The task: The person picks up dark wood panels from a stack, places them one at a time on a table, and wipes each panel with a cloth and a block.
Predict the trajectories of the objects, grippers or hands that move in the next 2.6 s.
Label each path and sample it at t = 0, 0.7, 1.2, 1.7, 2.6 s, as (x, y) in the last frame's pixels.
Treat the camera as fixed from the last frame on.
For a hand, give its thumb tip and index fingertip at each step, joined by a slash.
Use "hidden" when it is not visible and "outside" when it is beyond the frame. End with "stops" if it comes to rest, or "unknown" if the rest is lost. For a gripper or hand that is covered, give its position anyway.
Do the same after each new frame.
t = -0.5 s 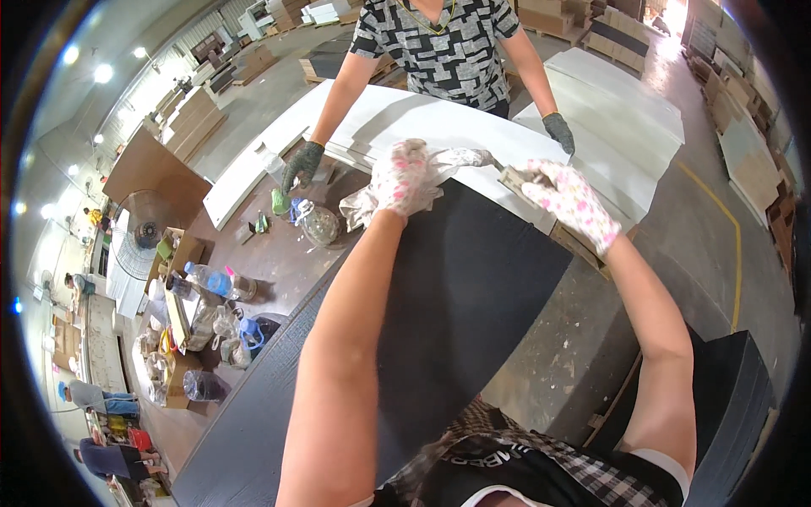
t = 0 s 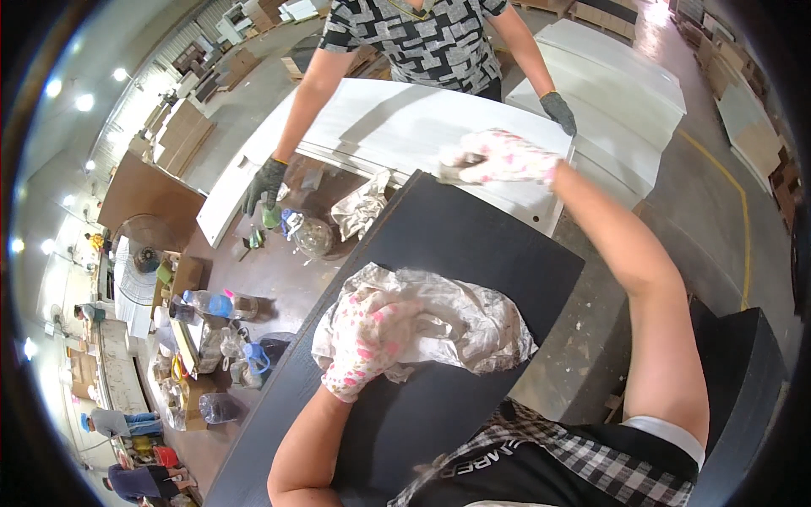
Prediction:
crumpled white cloth: (424, 323) (436, 311) (431, 302) (423, 191) (470, 479)
small sanding block: (459, 165) (584, 243) (557, 338) (608, 326) (539, 348)
left hand: (415, 323)/(414, 303) (392, 304)/(401, 293) (388, 298)/(395, 284) (439, 209)/(447, 174) (460, 501)/(498, 482)
right hand: (470, 177)/(462, 164) (594, 253)/(583, 233) (557, 343)/(562, 317) (614, 337)/(627, 316) (542, 372)/(548, 352)

